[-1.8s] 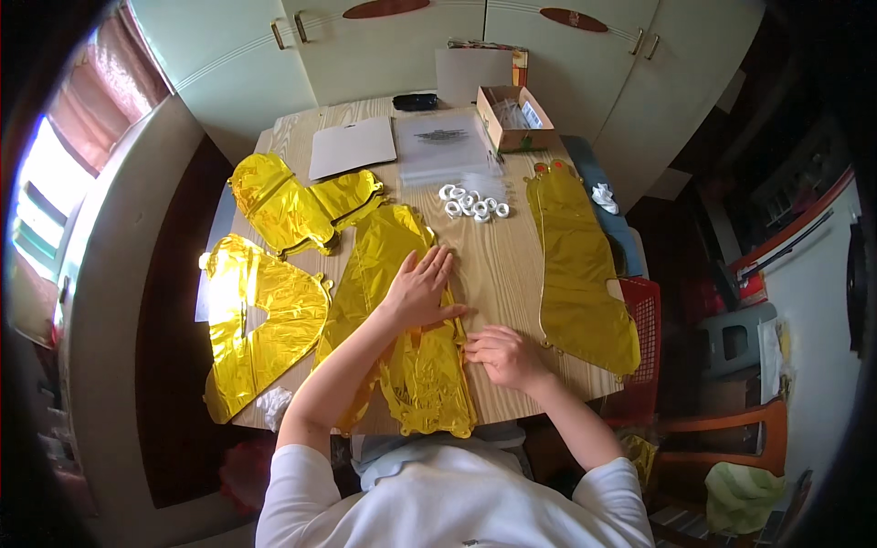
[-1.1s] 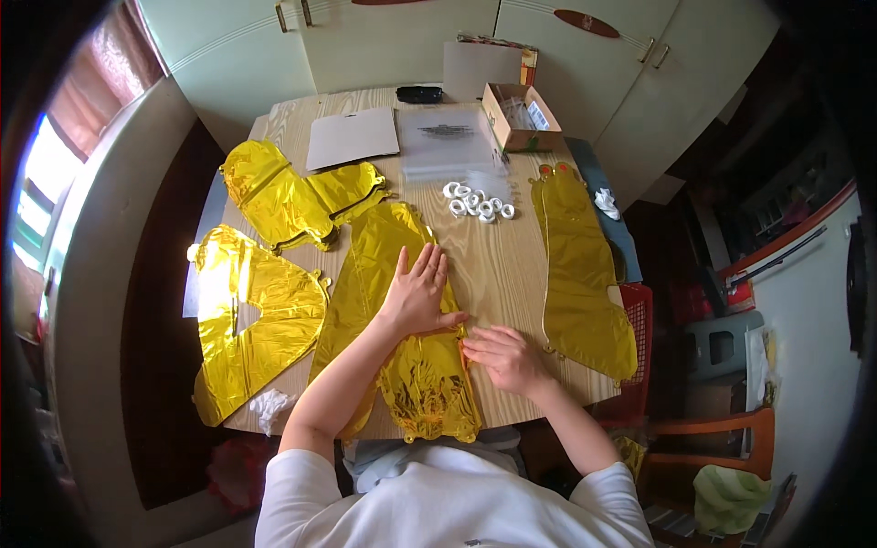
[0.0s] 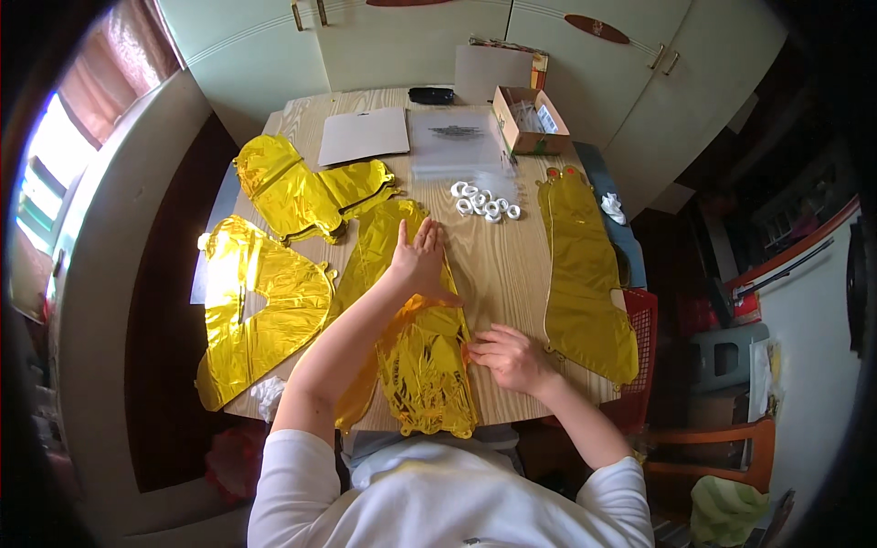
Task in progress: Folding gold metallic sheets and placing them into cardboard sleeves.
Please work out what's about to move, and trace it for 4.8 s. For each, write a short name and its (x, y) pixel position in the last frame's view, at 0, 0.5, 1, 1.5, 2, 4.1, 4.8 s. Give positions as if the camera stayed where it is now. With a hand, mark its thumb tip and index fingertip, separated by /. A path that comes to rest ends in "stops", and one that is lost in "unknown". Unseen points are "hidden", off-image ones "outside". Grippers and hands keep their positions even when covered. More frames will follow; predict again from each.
right hand: (486, 357)/(476, 356) (479, 292)/(455, 287) (490, 321)/(465, 319) (498, 354)/(478, 355) (506, 364)/(482, 364) (499, 361)/(479, 362) (495, 365)/(480, 365)

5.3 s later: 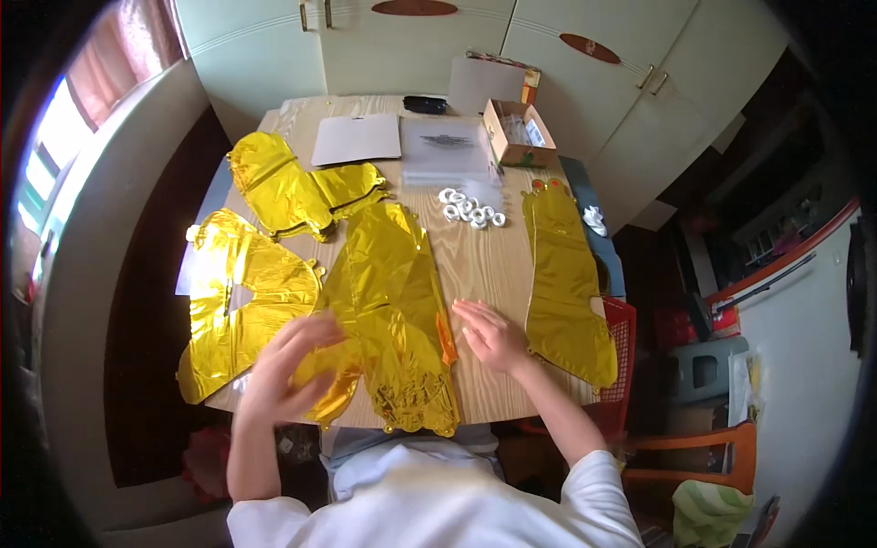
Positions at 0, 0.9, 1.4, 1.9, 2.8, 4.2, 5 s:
gold foil letter balloon: (388, 310) (402, 317) (404, 315) (401, 317) (393, 315) (415, 316) (416, 316)
right hand: (463, 329)/(454, 305) (435, 318)/(449, 278) (432, 323)/(445, 278) (432, 323)/(440, 281) (433, 323)/(440, 282) (443, 328)/(428, 319) (443, 330)/(428, 324)

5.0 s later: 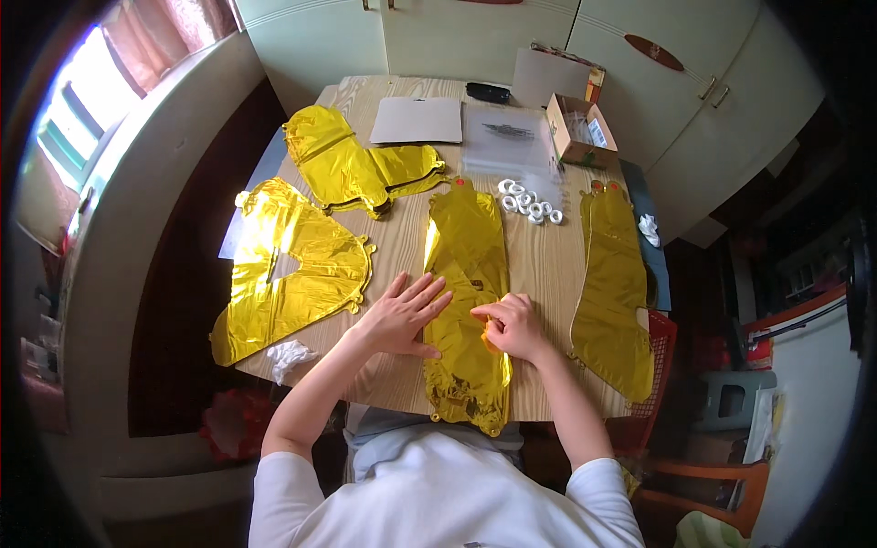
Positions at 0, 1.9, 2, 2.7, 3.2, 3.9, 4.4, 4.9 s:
left hand: (438, 356)/(449, 290) (440, 298)/(441, 242) (440, 299)/(441, 242) (429, 304)/(433, 226) (432, 304)/(434, 227) (467, 346)/(469, 277) (467, 349)/(468, 275) unknown
right hand: (491, 322)/(478, 313) (491, 326)/(476, 318) (492, 326)/(475, 318) (500, 316)/(489, 307) (492, 322)/(486, 298) (495, 324)/(486, 302) (470, 348)/(471, 315) (469, 357)/(463, 324)

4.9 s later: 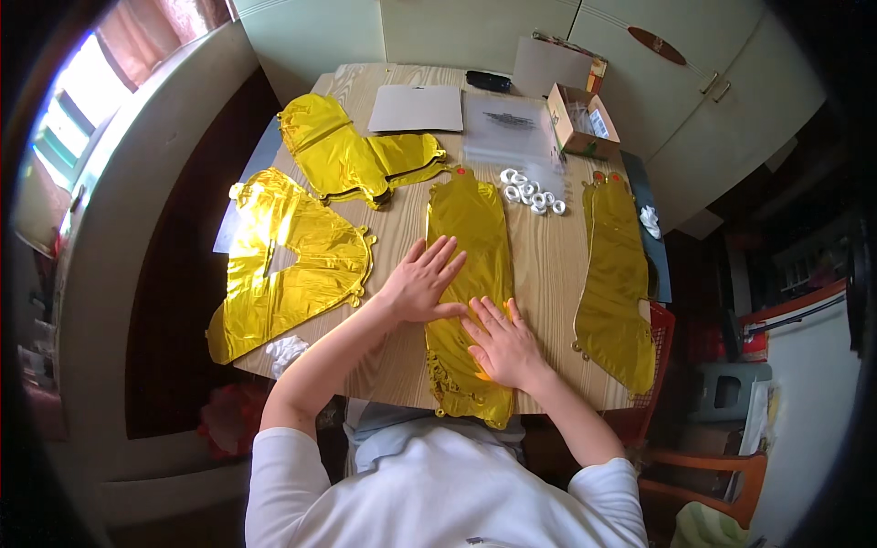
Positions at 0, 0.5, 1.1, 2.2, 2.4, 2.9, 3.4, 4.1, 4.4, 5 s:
right hand: (472, 349)/(465, 316) (452, 344)/(443, 315) (429, 359)/(421, 330) (421, 381)/(416, 346) (420, 383)/(417, 347) (441, 340)/(432, 309) (492, 221)/(491, 205) (493, 224)/(491, 205) (496, 318)/(496, 285) (510, 418)/(506, 413)

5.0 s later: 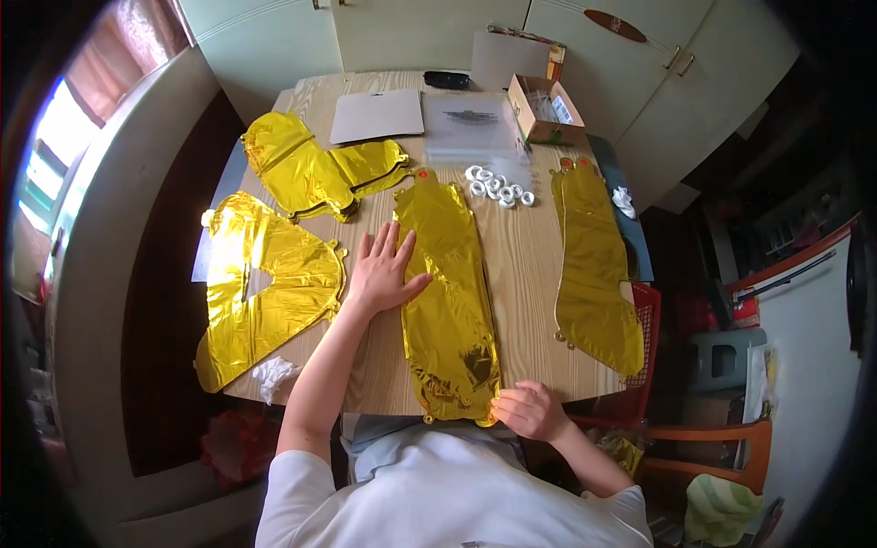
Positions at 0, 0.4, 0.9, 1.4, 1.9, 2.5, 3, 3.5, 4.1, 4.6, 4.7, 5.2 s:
right hand: (502, 415)/(498, 411) (504, 418)/(501, 414) (503, 420)/(500, 416) (483, 325)/(478, 298) (488, 268)/(485, 253) stops

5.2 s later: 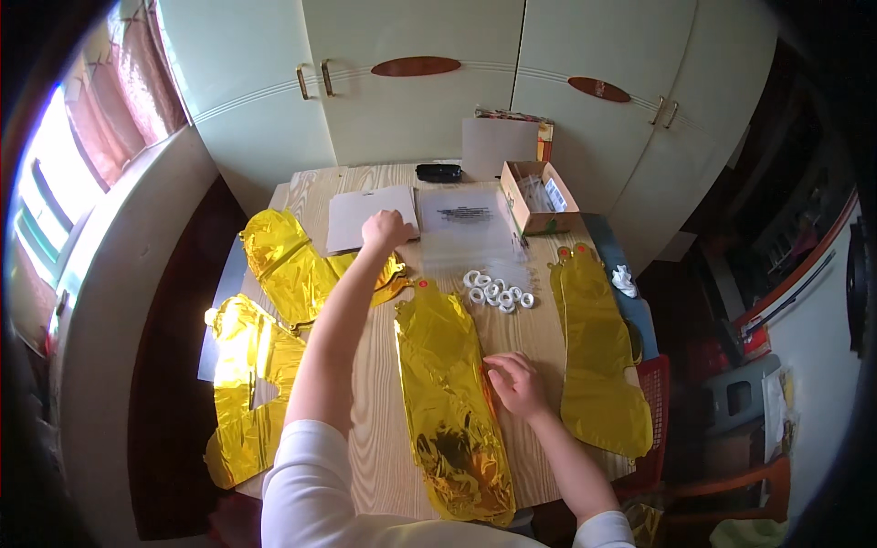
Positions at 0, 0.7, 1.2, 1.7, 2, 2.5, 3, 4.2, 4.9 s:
grey cardboard card with hang slot: (370, 214) (369, 218) (367, 213) (380, 210) (443, 344) (448, 364) (443, 371) stops
left hand: (405, 227)/(398, 226) (413, 228)/(405, 222) (402, 217)/(397, 216) (363, 212)/(349, 222) (438, 389)/(437, 391) (419, 392)/(424, 360) (424, 403)/(425, 370) (424, 412)/(442, 394) (423, 412)/(444, 396)
right hand: (491, 372)/(489, 359) (488, 373)/(487, 361) (486, 373)/(485, 362) (491, 366)/(488, 354) (491, 355)/(464, 329) (484, 361)/(488, 339) (484, 366)/(492, 337) (468, 394)/(461, 373) (466, 401)/(462, 373)

